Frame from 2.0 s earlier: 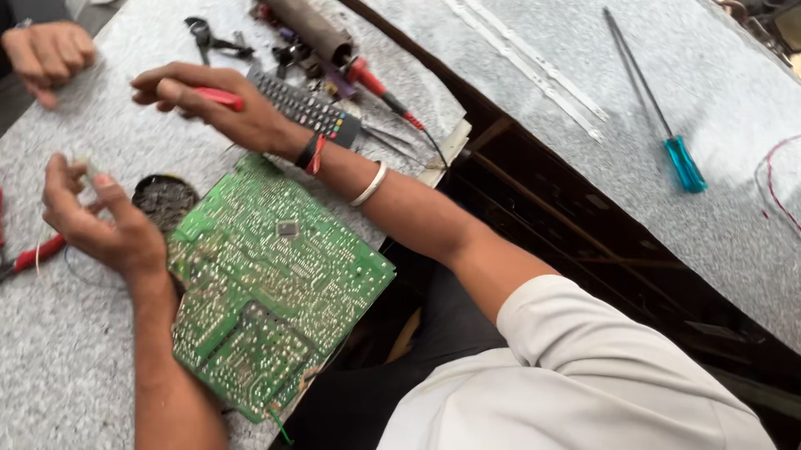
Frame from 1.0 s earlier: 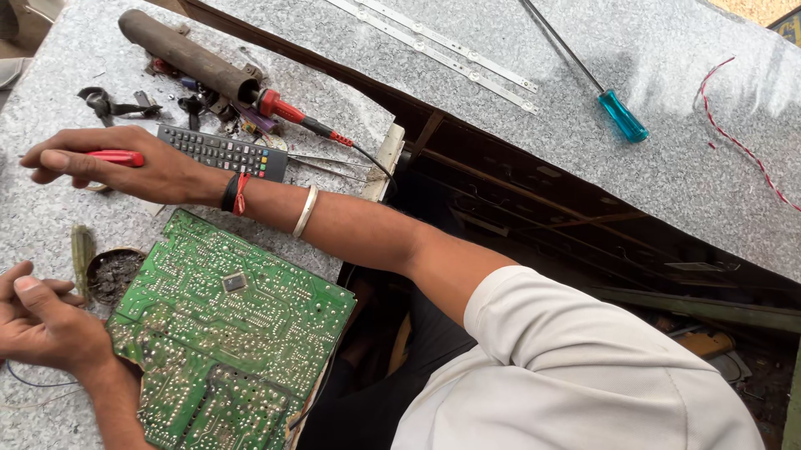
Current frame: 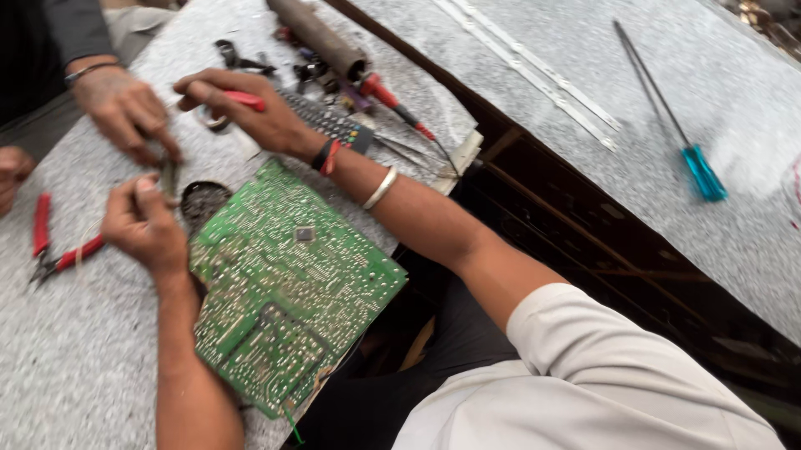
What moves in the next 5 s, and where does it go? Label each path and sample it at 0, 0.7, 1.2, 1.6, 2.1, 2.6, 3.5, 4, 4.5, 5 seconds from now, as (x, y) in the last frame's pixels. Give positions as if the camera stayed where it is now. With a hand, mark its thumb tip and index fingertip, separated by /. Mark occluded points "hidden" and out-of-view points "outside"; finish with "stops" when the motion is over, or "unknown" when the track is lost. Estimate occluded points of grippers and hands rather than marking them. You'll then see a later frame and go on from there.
left hand: (143, 182)/(154, 180) (143, 171)/(153, 168) (134, 169)/(144, 165) (134, 165)/(150, 164) (145, 164)/(160, 164) (171, 169)/(179, 164) (166, 173)/(189, 167) (164, 172)/(188, 166) stops
right hand: (186, 83)/(162, 81) (184, 89)/(162, 91) (181, 90)/(163, 94) (183, 91)/(165, 96) (184, 95)/(169, 106) (184, 99)/(170, 109) (185, 96)/(173, 108) (182, 98)/(171, 110) stops

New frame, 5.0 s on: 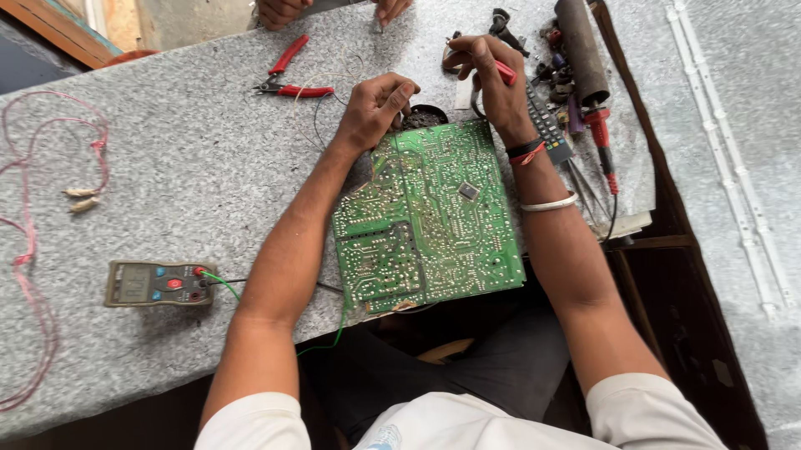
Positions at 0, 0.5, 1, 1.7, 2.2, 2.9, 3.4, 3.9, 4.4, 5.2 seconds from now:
green circuit board: (427, 219) (427, 219) (427, 219) (427, 219) (427, 219) (427, 219) (434, 246) stops
small red-handled screwdriver: (501, 70) (503, 71) (503, 75) (501, 82) (494, 196) (480, 243) (500, 224) (535, 178) (545, 169) (536, 178)
left hand: (415, 82)/(422, 88) (414, 83)/(420, 90) (410, 90)/(416, 97) (405, 95)/(412, 101) (401, 99)/(409, 106) (468, 170)/(461, 143) (462, 163)/(453, 148) (454, 152)/(452, 146) (452, 145)/(452, 139) (445, 148)/(425, 150)
right hand: (479, 44)/(453, 48) (479, 43)/(454, 46) (482, 43)/(453, 47) (481, 53)/(454, 53) (470, 178)/(438, 169) (451, 232)/(432, 218) (503, 206)/(458, 198) (514, 147)/(477, 165) (527, 140)/(495, 172) (518, 151)/(488, 179)

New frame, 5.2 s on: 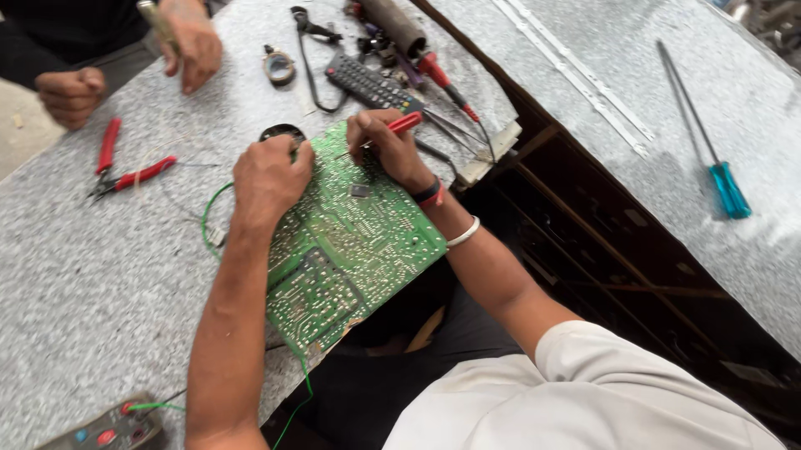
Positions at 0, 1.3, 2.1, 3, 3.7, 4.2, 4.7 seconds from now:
left hand: (307, 143)/(293, 155) (310, 138)/(302, 148) (308, 119)/(299, 137) (303, 142)/(307, 129) (296, 155)/(305, 154) stops

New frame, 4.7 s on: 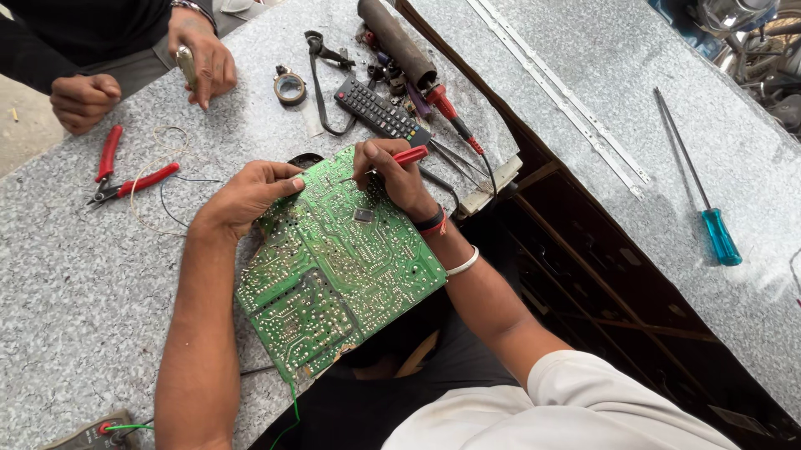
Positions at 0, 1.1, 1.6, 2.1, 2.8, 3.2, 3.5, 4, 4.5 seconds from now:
left hand: (302, 183)/(311, 182) (310, 177)/(313, 178) (309, 175)/(311, 180) (310, 168)/(312, 181) stops

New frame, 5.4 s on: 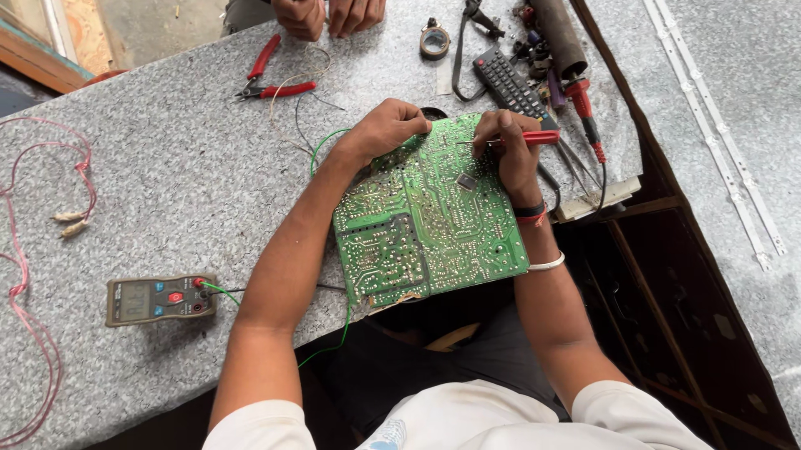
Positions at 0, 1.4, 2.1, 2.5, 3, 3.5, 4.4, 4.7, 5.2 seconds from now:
small red-handled screwdriver: (529, 138) (522, 142) (462, 111) (378, 52) (402, 88) (407, 92) (450, 95) (468, 127) (471, 116)
left hand: (431, 124)/(423, 139) (476, 163)/(487, 110) (463, 137)/(461, 109) (398, 55)/(400, 65) (419, 99)/(416, 92) (420, 102)/(422, 100) (470, 115)/(463, 107) (471, 130)/(469, 127) (472, 131)/(457, 127)
right hand: (508, 112)/(480, 142) (533, 130)/(483, 125) (466, 137)/(463, 123) (477, 113)/(480, 95) (478, 117)/(475, 91) (476, 118)/(472, 95) (479, 113)/(480, 96) (470, 131)/(475, 97) (462, 132)/(460, 106)

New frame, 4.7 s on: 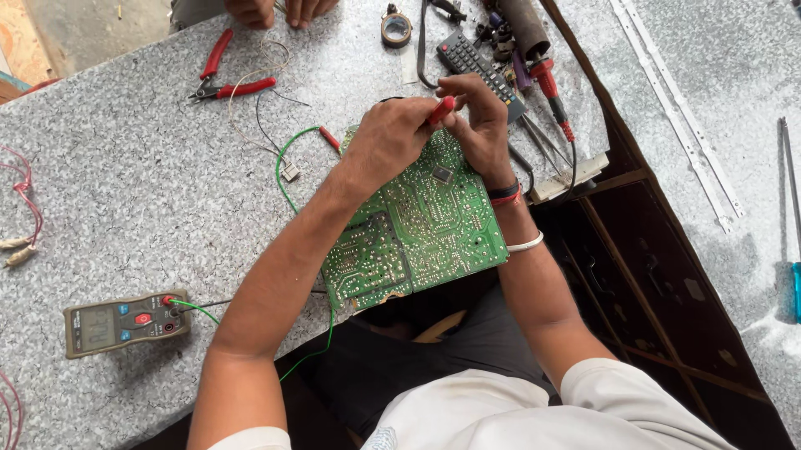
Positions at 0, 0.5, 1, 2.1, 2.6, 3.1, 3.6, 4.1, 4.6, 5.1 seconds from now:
small red-handled screwdriver: (438, 115) (440, 103) (461, 85) (477, 81) (475, 82) (477, 89) (471, 93) stops
left hand: (441, 118)/(439, 115) (442, 118)/(426, 116) (424, 126)/(432, 111) (427, 120)/(430, 99) (422, 128)/(420, 120) (424, 135)/(425, 124) (429, 145)/(429, 133) (422, 146)/(420, 138) (425, 144)/(418, 135) (427, 142)/(419, 131)
right hand: (441, 119)/(442, 83) (432, 121)/(428, 94) (455, 98)/(452, 87) (472, 85)/(474, 66) (468, 90)/(470, 75) (460, 92)/(456, 90) (457, 97)/(448, 98) (453, 97)/(443, 102) (456, 96)/(447, 98) (444, 108)/(435, 105)

